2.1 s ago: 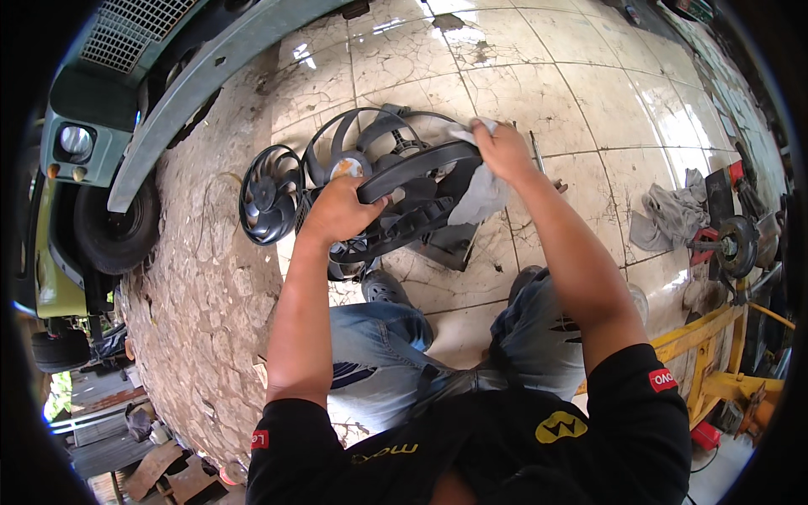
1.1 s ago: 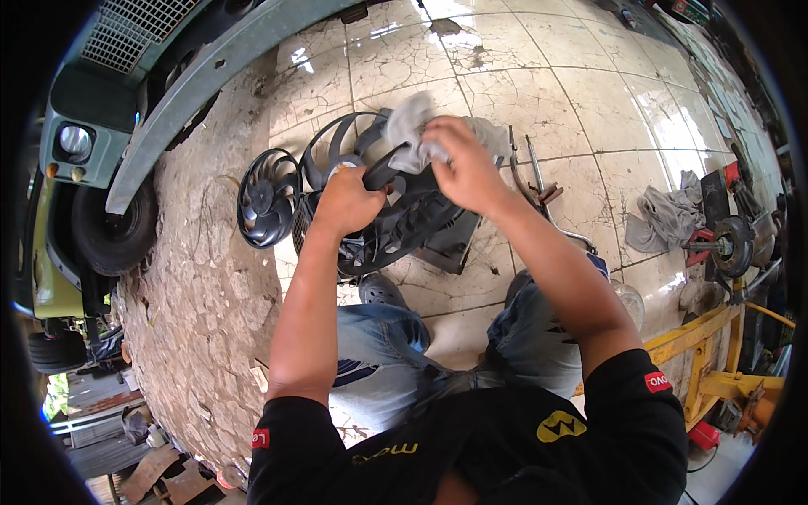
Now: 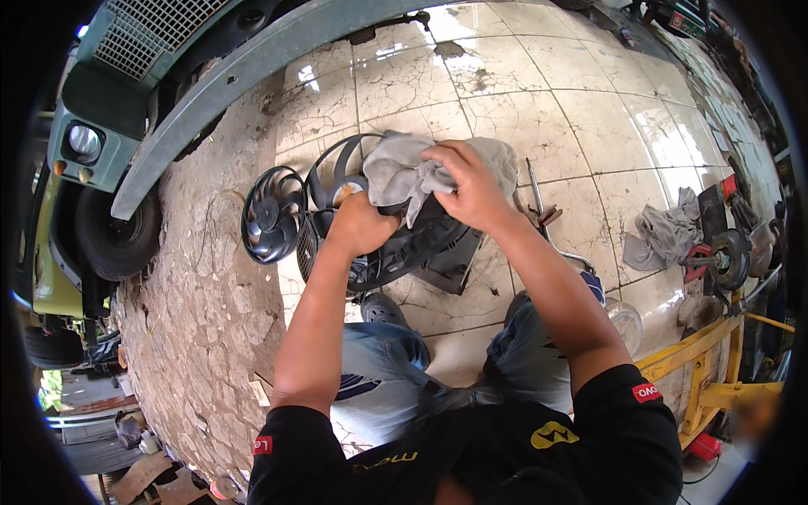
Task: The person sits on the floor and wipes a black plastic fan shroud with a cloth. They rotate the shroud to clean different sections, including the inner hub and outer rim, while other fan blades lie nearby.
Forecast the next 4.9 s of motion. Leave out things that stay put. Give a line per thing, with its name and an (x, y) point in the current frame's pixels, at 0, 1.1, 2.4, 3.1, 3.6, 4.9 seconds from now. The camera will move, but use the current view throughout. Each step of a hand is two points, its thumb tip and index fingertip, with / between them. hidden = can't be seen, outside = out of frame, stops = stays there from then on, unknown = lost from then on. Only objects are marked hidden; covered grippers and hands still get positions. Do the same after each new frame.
grey cleaning cloth: (410, 170) (480, 178) (506, 130) (486, 172) (485, 178) (460, 148)
left hand: (403, 214)/(389, 204) (408, 212)/(400, 202) (416, 208)/(408, 202) (412, 209)/(406, 200) (414, 214)/(410, 200) (406, 205)/(403, 193)
right hand: (433, 184)/(425, 162) (483, 166)/(472, 156) (516, 131)/(515, 114) (496, 160)/(481, 139) (494, 169)/(480, 160) (481, 153)/(474, 142)

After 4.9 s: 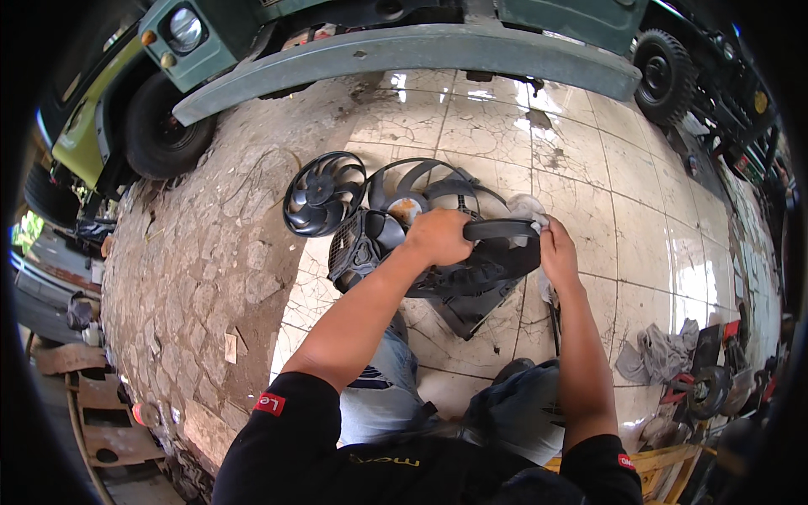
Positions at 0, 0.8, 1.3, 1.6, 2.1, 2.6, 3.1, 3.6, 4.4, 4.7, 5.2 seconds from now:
grey cleaning cloth: (528, 215) (526, 216) (530, 219) (532, 283) (542, 262) (552, 268) (550, 271) (559, 270) (572, 287) (570, 284) (568, 293)
black ringed fan with many blades: (482, 255) (494, 259) (493, 262) (485, 260) (370, 176) (294, 262) (313, 292) (327, 292) stops
large black ringed fan with rusty hub: (407, 208) (407, 208) (407, 208) (407, 208) (407, 208) (407, 208) (407, 208) (407, 208) (412, 215) (400, 198) (378, 176)
small black fan with mesh guard: (362, 247) (362, 247) (362, 247) (362, 247) (362, 247) (362, 247) (362, 247) (380, 253) (348, 249) stops
left hand: (469, 243)/(468, 232) (464, 249)/(464, 228) (456, 257)/(448, 244) (450, 250)/(448, 237) (303, 186)/(294, 168) (305, 288)/(295, 275) (363, 312)/(353, 289) (378, 254)/(373, 242) (450, 274)/(438, 279) (438, 235)/(418, 247) (360, 147)/(360, 172)
right hand: (544, 226)/(541, 214) (540, 229)/(537, 216) (546, 227)/(542, 221) (559, 243)/(557, 239) (581, 240)/(576, 228) (590, 244)/(586, 232) (592, 247)/(587, 236) (597, 244)/(591, 235) (604, 264)/(596, 254) (601, 258)/(592, 247) (601, 255)/(592, 245)

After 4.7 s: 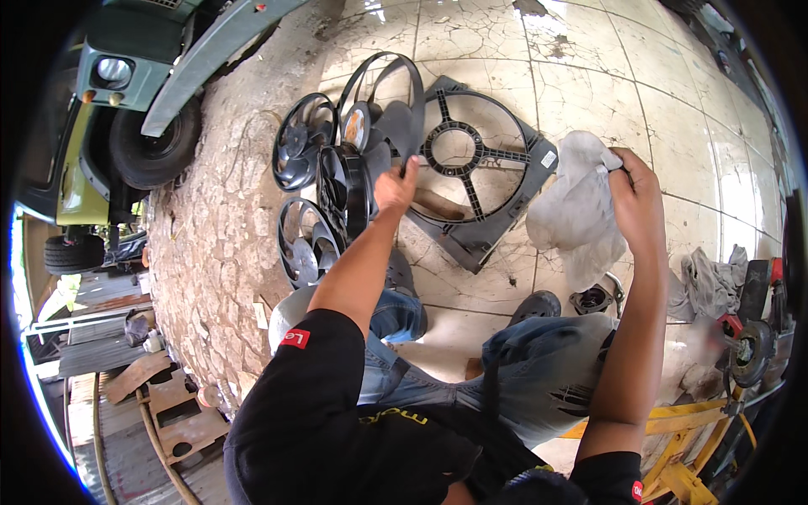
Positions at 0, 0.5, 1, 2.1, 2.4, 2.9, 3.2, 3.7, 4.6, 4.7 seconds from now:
grey cleaning cloth: (577, 208) (575, 221) (584, 218) (405, 163) (487, 166) (540, 137) (520, 146) (511, 161) (455, 174) (449, 162)
large black ringed fan with rusty hub: (375, 126) (323, 124) (351, 167) (351, 259) (335, 230) (317, 230) (326, 230) (388, 216) (402, 238) (407, 234)
left hand: (418, 158)/(403, 175) (279, 100)/(294, 123) (256, 111)/(272, 146) (363, 154)/(376, 184) (367, 147)/(388, 165) (351, 148)/(368, 177) (344, 143)/(357, 173) (328, 147)/(332, 188) (394, 120)/(375, 155) (389, 107)/(370, 142)
right hand: (618, 171)/(605, 155) (617, 168)/(604, 151) (627, 169)/(614, 154) (460, 171)/(416, 129) (520, 135)/(474, 79) (572, 103)/(573, 75) (535, 113)/(547, 99) (514, 130)/(520, 113) (436, 197)/(433, 183) (429, 191)/(433, 167)

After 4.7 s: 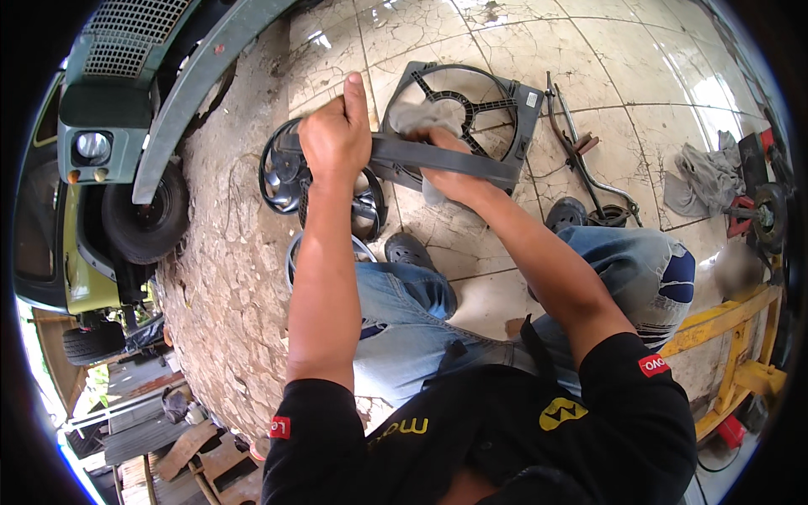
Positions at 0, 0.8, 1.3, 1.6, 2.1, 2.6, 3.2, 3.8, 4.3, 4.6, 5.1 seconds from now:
grey cleaning cloth: (427, 122) (456, 170) (450, 179) (451, 178) (477, 109) (448, 123) (399, 164) (386, 128) (408, 126) (381, 143) (396, 144)
large black ringed fan with rusty hub: (404, 158) (399, 146) (414, 136) (412, 138) (381, 140) (383, 148) (366, 152) (371, 155) (374, 144) stops
left hand: (359, 76)/(351, 117) (357, 58)/(355, 104) (402, 94)/(380, 99) (423, 144)/(394, 106) (350, 87)/(326, 98) (334, 99)/(323, 101) (330, 110)/(330, 101) (302, 108)/(325, 99) (305, 103)/(329, 96) (302, 104)/(329, 98) (320, 101)/(336, 101)
right hand: (417, 153)/(414, 132) (454, 171)/(448, 150) (448, 156)/(452, 146) (455, 146)/(458, 139) (495, 74)/(502, 61) (460, 97)/(465, 85) (408, 153)/(375, 154) (380, 111)/(378, 91) (397, 87)/(400, 77) (384, 134)/(362, 125) (411, 144)/(374, 142)

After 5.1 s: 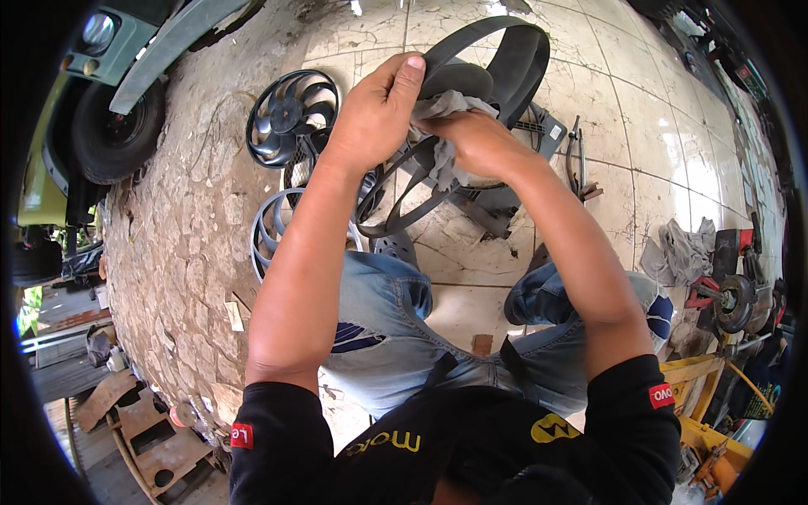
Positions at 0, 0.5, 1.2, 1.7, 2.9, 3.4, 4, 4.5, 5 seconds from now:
grey cleaning cloth: (444, 133) (460, 128) (482, 120) (492, 137) (508, 135) (501, 122) (536, 146) (540, 138) (574, 116)
large black ringed fan with rusty hub: (448, 126) (454, 129) (457, 130) (455, 119) (478, 130) (489, 124) (484, 137) (470, 145) (483, 127)
left hand: (420, 56)/(415, 65) (437, 61)/(431, 65) (424, 54)/(410, 57) (417, 56)/(412, 63) (470, 80)/(438, 71) (485, 95)/(452, 77) (468, 104)/(451, 84) (464, 109)/(449, 89) (425, 89)/(422, 73)
right hand: (460, 139)/(420, 122) (441, 168)/(397, 162) (458, 132)/(463, 117) (477, 95)/(484, 81) (526, 99)/(529, 78) (532, 71)/(539, 67) (592, 74)/(587, 63) (569, 97)/(572, 58) (608, 75)/(601, 37)

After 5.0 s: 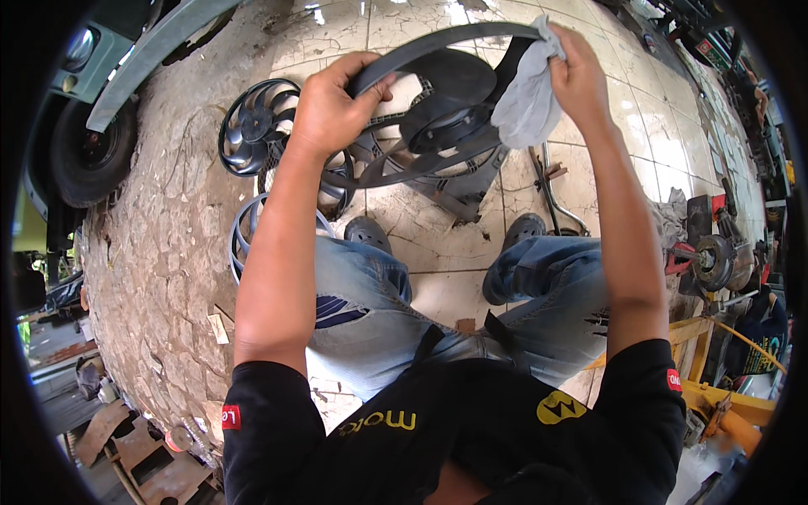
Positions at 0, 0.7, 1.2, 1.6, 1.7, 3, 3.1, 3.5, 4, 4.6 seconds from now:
grey cleaning cloth: (526, 95) (497, 141) (514, 108) (533, 129) (533, 128) (526, 150) (518, 155) (545, 153) (552, 125) (563, 150)
large black ringed fan with rusty hub: (442, 111) (441, 145) (458, 140) (472, 133) (475, 137) (453, 143) (453, 144) (472, 143) (478, 155) (494, 142)
left hand: (387, 80)/(384, 67) (439, 122)/(419, 111) (467, 112)/(442, 107) (436, 111)/(420, 107) (439, 116)/(423, 112) (429, 132)/(418, 128) (424, 131)/(413, 127) (428, 128)/(422, 124) (438, 123)/(444, 90) (441, 119)/(440, 110)
right hand: (555, 55)/(545, 22) (520, 101)/(495, 69) (516, 105)/(488, 63) (546, 98)/(539, 58) (528, 97)/(521, 56) (531, 135)/(524, 83) (517, 131)/(514, 84) (553, 125)/(546, 89) (503, 117)/(487, 82) (608, 126)/(601, 102)

